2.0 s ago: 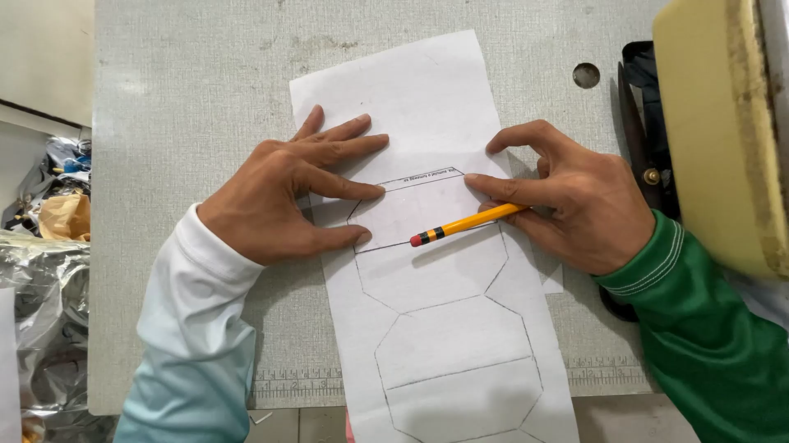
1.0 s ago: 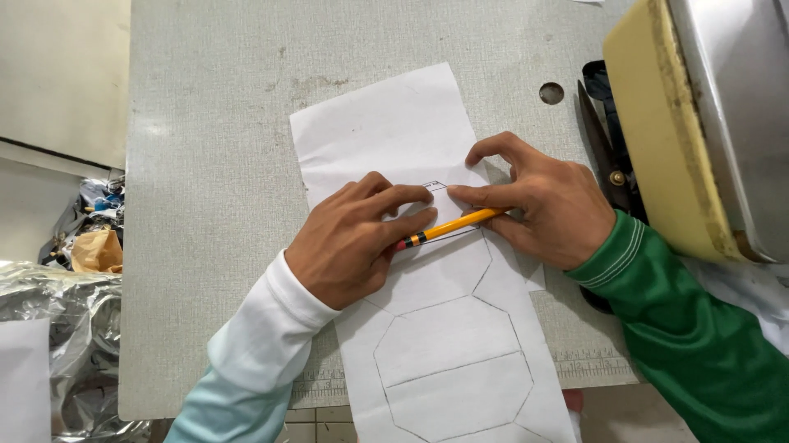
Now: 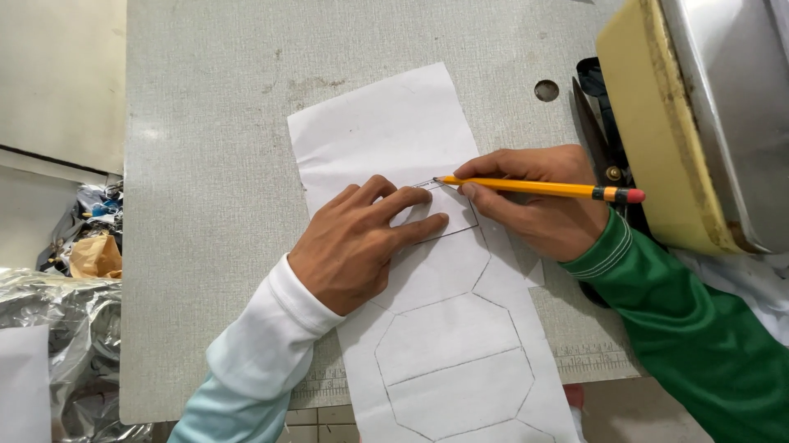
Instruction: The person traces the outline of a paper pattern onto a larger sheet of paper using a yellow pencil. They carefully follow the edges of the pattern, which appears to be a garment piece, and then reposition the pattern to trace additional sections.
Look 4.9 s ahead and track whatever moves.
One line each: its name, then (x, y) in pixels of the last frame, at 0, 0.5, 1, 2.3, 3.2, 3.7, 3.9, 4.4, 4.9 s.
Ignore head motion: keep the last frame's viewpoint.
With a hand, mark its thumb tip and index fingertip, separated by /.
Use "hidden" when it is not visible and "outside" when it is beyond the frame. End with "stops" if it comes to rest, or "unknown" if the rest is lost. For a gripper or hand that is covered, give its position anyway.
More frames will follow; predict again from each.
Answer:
yellow pencil: (538, 187) (557, 203) (571, 210) (558, 248) (577, 217) (533, 214) (492, 215) (427, 254) (409, 245)
left hand: (384, 234)/(443, 221) (380, 236)/(442, 220) (383, 237)/(444, 218) (383, 233)/(438, 220) (388, 232)/(439, 218) (392, 228)/(442, 216) (379, 228)/(439, 215) (377, 221)/(431, 162) (375, 217)/(408, 205)
right hand: (467, 184)/(459, 173) (481, 193)/(470, 189) (493, 198)/(481, 194) (481, 219)/(483, 210) (489, 198)/(488, 199) (465, 186)/(453, 172) (450, 190)/(440, 185) (437, 212)/(411, 203) (429, 217)/(419, 220)

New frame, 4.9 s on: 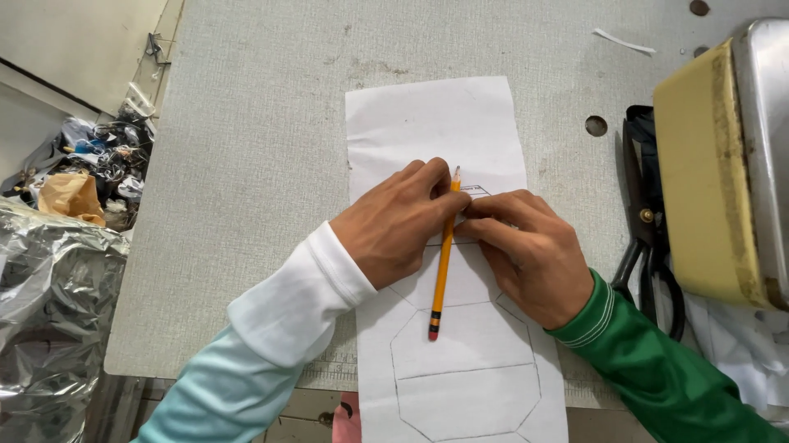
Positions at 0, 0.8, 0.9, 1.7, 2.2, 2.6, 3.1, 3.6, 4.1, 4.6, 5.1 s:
yellow pencil: (445, 252) (400, 259) (399, 258) (380, 203) (352, 173) (374, 122) (380, 171) (403, 163) (403, 168) (386, 173) (352, 171)
left hand: (415, 218)/(454, 213) (420, 207)/(411, 222) (426, 215)/(408, 229) (402, 197)/(425, 163) (374, 147)/(372, 126) (367, 130)/(374, 61) (426, 158)/(430, 153) (448, 171)/(455, 176) (444, 175)/(453, 181) (428, 181)/(441, 185) (403, 184)/(403, 191)
right hand: (473, 228)/(462, 229) (468, 228)/(456, 232) (470, 225)/(434, 230) (474, 239)/(413, 226) (462, 241)/(415, 223) (472, 239)/(416, 224) (457, 248)/(417, 224) (456, 248)/(415, 225) (456, 250)/(416, 225) (458, 247)/(416, 227) (468, 248)/(418, 230)

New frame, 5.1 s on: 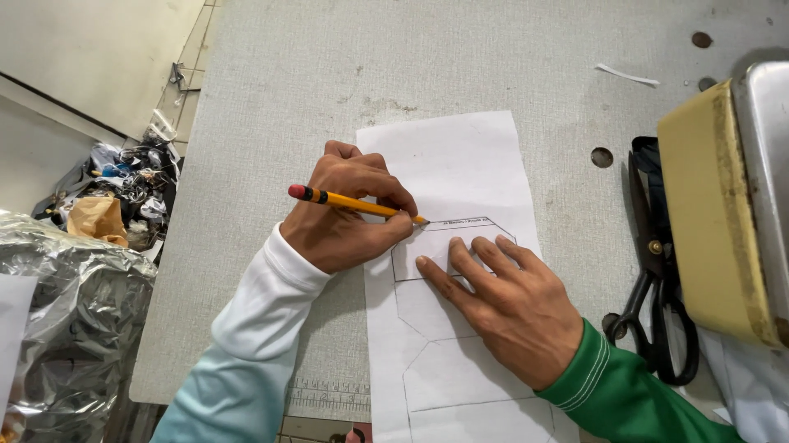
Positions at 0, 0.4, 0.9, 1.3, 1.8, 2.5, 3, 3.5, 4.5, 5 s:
yellow pencil: (359, 204) (348, 205) (348, 208) (349, 211) (346, 210) (351, 290) (338, 311) (344, 318) (294, 304) (385, 169)
small translucent pattern piece: (452, 247) (452, 247) (452, 247) (452, 247) (452, 247) (452, 247) (452, 247) (452, 247) (452, 247) (478, 188)
left hand: (408, 215)/(408, 223) (394, 216)/(397, 229) (396, 217)/(397, 228) (397, 221)/(397, 229) (394, 219)/(392, 231) (382, 261)/(371, 267) (367, 275)/(359, 285) (368, 280)/(363, 286) (332, 240)/(346, 222) (419, 176)/(413, 123)
right hand: (472, 278)/(423, 259) (474, 276)/(419, 257) (471, 272)/(419, 256) (495, 277)/(421, 258) (493, 275)/(419, 255) (481, 279)/(413, 257) (484, 279)/(414, 259) (485, 280)/(415, 260) (480, 270)/(421, 253) (459, 191)/(481, 168)

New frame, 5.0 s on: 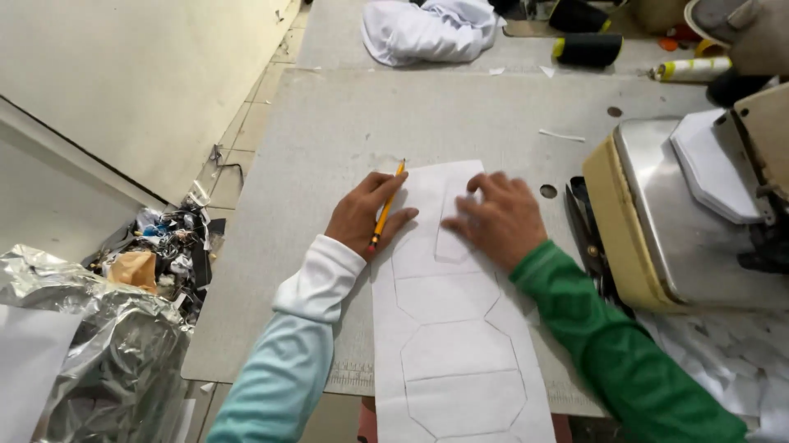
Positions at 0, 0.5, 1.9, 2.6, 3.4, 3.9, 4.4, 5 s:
yellow pencil: (386, 207) (391, 210) (399, 225) (397, 230) stops
small translucent pattern piece: (459, 221) (460, 236) (448, 230) (444, 237) stops
large white paper sheet: (449, 305) (451, 303) (459, 322) stops
left hand: (412, 211)/(407, 174) (423, 218)/(412, 176) (418, 233)/(427, 190) (419, 241)/(424, 201) stops
right hand: (444, 223)/(460, 207) (462, 230)/(456, 210) (476, 233)/(475, 214) (474, 250)/(477, 220) stops

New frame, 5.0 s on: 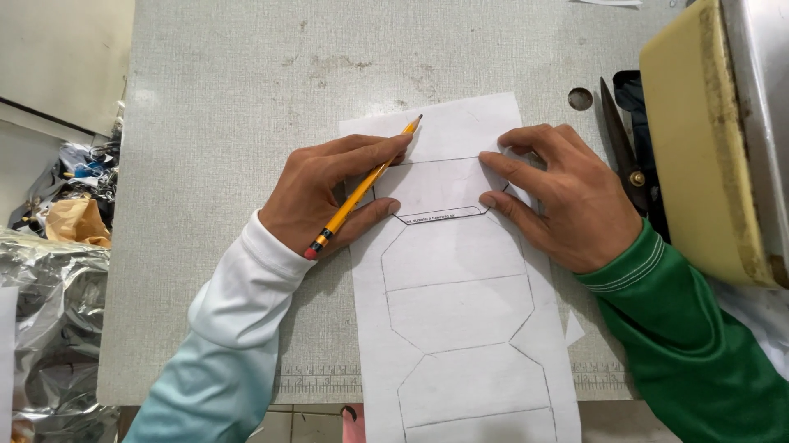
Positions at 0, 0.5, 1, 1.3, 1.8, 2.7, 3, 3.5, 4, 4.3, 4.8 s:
yellow pencil: (364, 187) (364, 186) (364, 186) (365, 186) (365, 187) (392, 213) (400, 227) (420, 245) (422, 249) (429, 247) (422, 258)
small translucent pattern piece: (439, 190) (439, 189) (437, 189) (438, 189) (437, 189) (465, 189) (460, 186) stops
left hand: (399, 204)/(406, 140) (399, 204)/(405, 141) (400, 203)/(406, 140) (400, 204)/(406, 141) (401, 203)/(407, 140) (411, 199)/(444, 174) (412, 214)/(458, 191) (384, 203)/(458, 186) (438, 208)/(442, 197) (437, 206)/(447, 201) (435, 209)/(445, 210)
right hand: (484, 195)/(484, 157) (485, 196)/(484, 159) (486, 198)/(484, 158) (485, 199)/(484, 158) (486, 198)/(484, 158) (480, 197)/(461, 198) (492, 191)/(455, 191) (485, 193)/(458, 204) (480, 198)/(459, 205) (459, 231)/(457, 206) (450, 226)/(460, 207)

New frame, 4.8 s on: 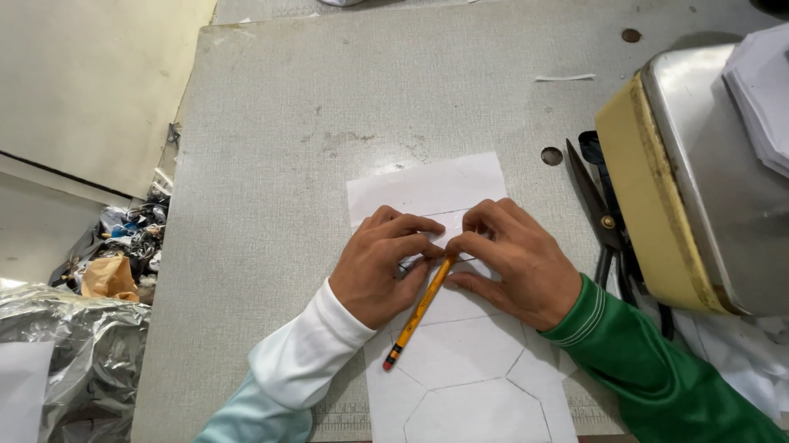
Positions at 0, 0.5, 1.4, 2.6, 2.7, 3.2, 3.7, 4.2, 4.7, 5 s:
yellow pencil: (423, 303) (470, 304) (465, 257) (467, 266) (469, 264) (463, 262) (468, 271) (500, 231) (461, 169) (453, 181)
left hand: (432, 258)/(441, 259) (432, 254)/(440, 253) (423, 250)/(444, 246) (436, 285)/(466, 235) (477, 302)/(458, 242) (483, 322)/(468, 243) (496, 333)/(470, 241) (501, 357)/(466, 235) (499, 358)/(454, 248) (500, 357)/(452, 247)
right hand: (447, 273)/(454, 255) (508, 269)/(488, 277) (486, 241)/(464, 231) (493, 237)/(461, 230) (493, 239)/(462, 231) (492, 244)/(458, 231) (491, 245)/(458, 233) (489, 224)/(468, 205) (410, 197)/(408, 183) (405, 207)/(406, 202)

